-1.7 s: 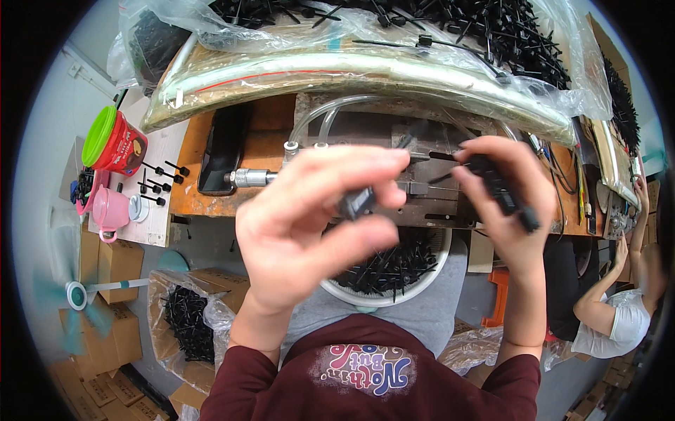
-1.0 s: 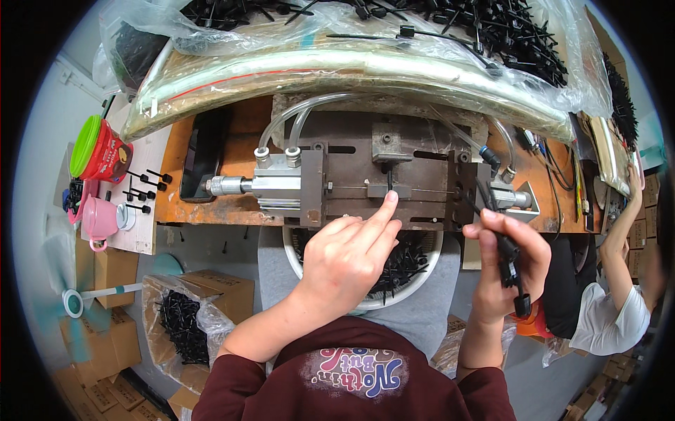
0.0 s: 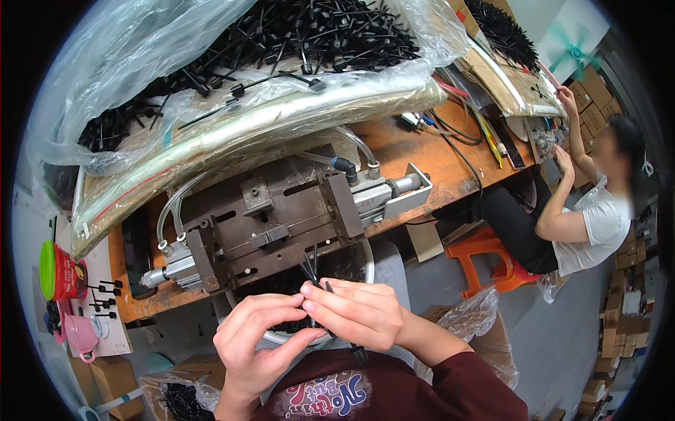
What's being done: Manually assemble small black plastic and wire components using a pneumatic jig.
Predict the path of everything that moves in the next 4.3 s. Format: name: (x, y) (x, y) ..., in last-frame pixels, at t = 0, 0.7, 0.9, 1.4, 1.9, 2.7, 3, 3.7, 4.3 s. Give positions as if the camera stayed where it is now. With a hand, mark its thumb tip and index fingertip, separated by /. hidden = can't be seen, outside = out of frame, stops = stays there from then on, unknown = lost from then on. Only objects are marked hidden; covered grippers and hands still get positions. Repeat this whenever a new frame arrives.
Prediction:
small bunch of black plastic stems: (329, 305) (366, 310) (377, 296) (377, 304) (401, 302) (342, 310) (333, 309) (487, 297) (390, 303)
black plastic stem with knob: hidden (270, 270) (271, 264) (272, 229) (269, 229) hidden hidden hidden hidden
black plastic stem with knob: hidden hidden hidden hidden hidden hidden (295, 296) (279, 276) (249, 281)
left hand: (321, 329)/(297, 312) (289, 314)/(279, 290) (289, 303)/(281, 284) (294, 282)/(286, 267) (289, 281)/(283, 270) (327, 348)/(311, 324) (308, 336)/(296, 316) (294, 328)/(291, 314) (271, 315)/(264, 299)
right hand: (320, 319)/(313, 299) (332, 303)/(349, 289) (345, 290)/(362, 274) (360, 304)/(400, 263) (371, 321)/(378, 299) (334, 327)/(327, 308) (331, 320)/(322, 299) (445, 289)/(468, 253) (348, 283)/(347, 272)

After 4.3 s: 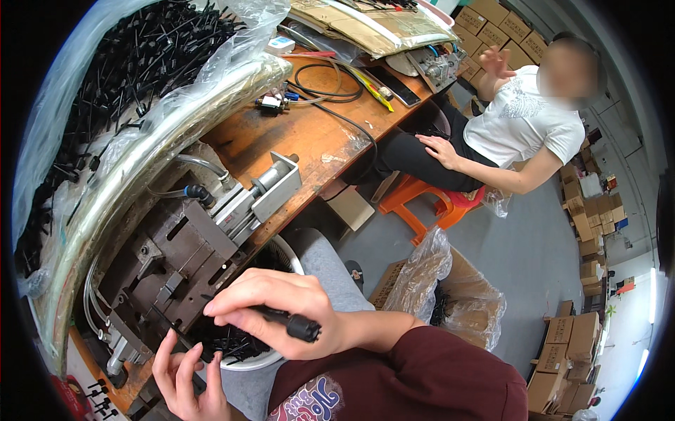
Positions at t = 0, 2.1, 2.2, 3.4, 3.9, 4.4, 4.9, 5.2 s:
small bunch of black plastic stems: (276, 317) (214, 313) (214, 315) hidden (177, 272) hidden hidden hidden
black plastic stem with knob: (84, 191) (84, 191) (84, 191) (84, 191) (103, 229) (136, 274) (178, 270) (177, 269)
left hand: (212, 355)/(194, 345) (257, 370)/(234, 357) (258, 370)/(235, 357) (153, 298)/(127, 276) (96, 191)/(90, 202) (185, 341)/(162, 319) (215, 315)/(201, 305) (214, 316)/(200, 304)
right hand: (228, 313)/(214, 306) (216, 336)/(180, 317) (215, 335)/(179, 316) (227, 313)/(213, 303) (217, 309)/(203, 301) (127, 179)/(122, 160) (147, 111)/(137, 104) (133, 134)/(126, 117)

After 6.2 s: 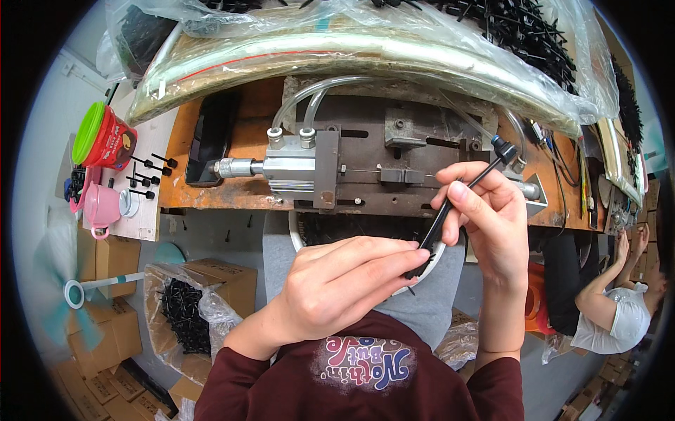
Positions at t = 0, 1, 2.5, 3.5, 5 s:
black plastic stem with knob: (430, 237) (403, 190) hidden hidden hidden
black plastic stem with knob: (482, 175) (495, 218) (404, 168) hidden hidden
left hand: (407, 281)/(418, 255) (421, 285)/(437, 259) (382, 373)/(407, 327) outside (369, 317)/(378, 297)
right hand: (452, 188)/(437, 171) (481, 212)/(478, 206) (399, 231)/(402, 214) (364, 294)/(365, 286) (549, 109)/(530, 87)

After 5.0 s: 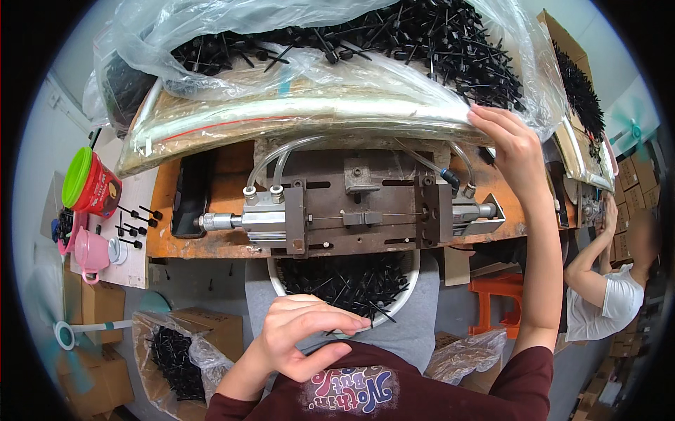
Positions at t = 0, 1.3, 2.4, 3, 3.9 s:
handful of black plastic stems: hidden (420, 31) (368, 71) stops
black plastic stem with knob: hidden hidden (386, 31) (422, 225) (396, 239)
left hand: (346, 343)/(351, 324) (365, 337)/(373, 329) (347, 294)/(361, 282) (368, 277)/(366, 258) (366, 269)/(366, 255)
right hand: (494, 131)/(474, 114) (431, 43)/(424, 19) (414, 65)/(411, 51) (408, 267)/(415, 239) (390, 291)/(394, 271)

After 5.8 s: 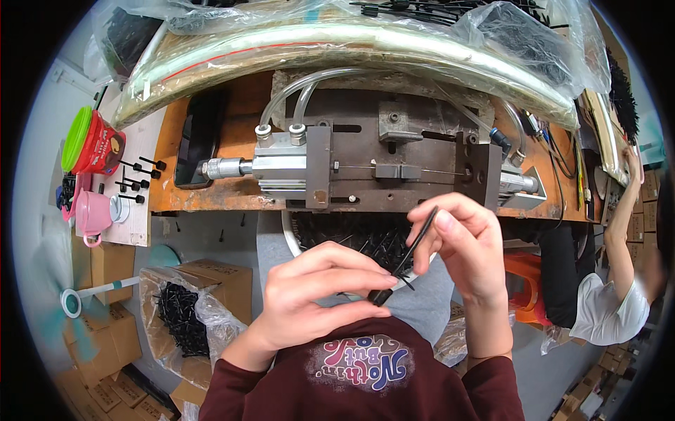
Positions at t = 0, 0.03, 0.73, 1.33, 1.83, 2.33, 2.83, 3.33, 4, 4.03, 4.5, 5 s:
handful of black plastic stems: (411, 9) (411, 9) (411, 9) (411, 9) (411, 9) (411, 9) outside outside (423, 232) (424, 237) (413, 283) (446, 260)
black plastic stem with knob: (408, 253) (409, 253) (423, 248) (418, 252) (414, 254) (393, 171) (401, 155) (397, 155) hidden hidden hidden hidden
left hand: (380, 310)/(385, 278) (384, 315)/(387, 283) (392, 310)/(395, 288) (388, 306)/(392, 286) (388, 305)/(393, 285) (383, 255)/(384, 233) (394, 224)/(398, 207) (393, 223)/(396, 208) (391, 256)/(408, 210) (394, 260)/(419, 220) (400, 300)/(420, 271) (390, 241)/(402, 217)
right hand: (438, 215)/(415, 210) (436, 217)/(410, 215) (455, 198)/(432, 211) (443, 211)/(423, 218) (432, 222)/(416, 224) (453, 96)/(462, 66) (428, 12)/(424, 2) outside (413, 249)/(407, 215) (410, 258)/(403, 223) (406, 304)/(396, 276) (443, 264)/(449, 252)

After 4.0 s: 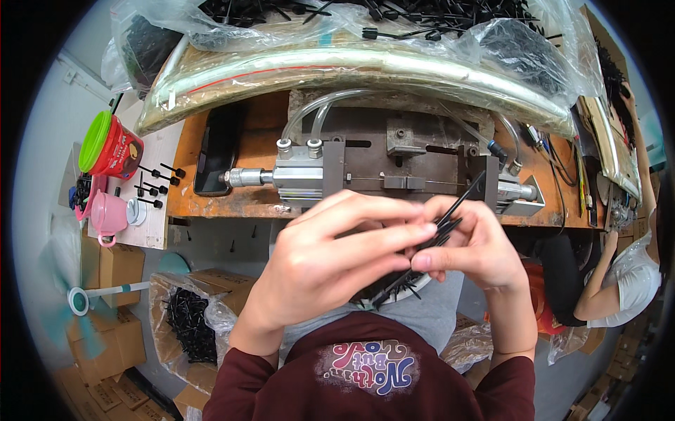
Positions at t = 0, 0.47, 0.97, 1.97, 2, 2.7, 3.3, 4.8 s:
handful of black plastic stems: (427, 244) (418, 287) (449, 266) (423, 246) (422, 248) (346, 244) (320, 235) (355, 257)
left hand: (400, 265)/(421, 227) (406, 303)/(424, 275) (397, 251)/(408, 228) (408, 278)/(419, 217) (403, 276)/(416, 217) (359, 237)/(378, 246) (339, 229)/(368, 226) (363, 238)/(394, 225)
right hand: (414, 263)/(408, 232) (412, 308)/(402, 282) (446, 271)/(451, 260) (429, 241)/(423, 227) (433, 240)/(423, 226) (393, 231)/(396, 213) (396, 239)/(399, 213) (399, 296)/(396, 277)

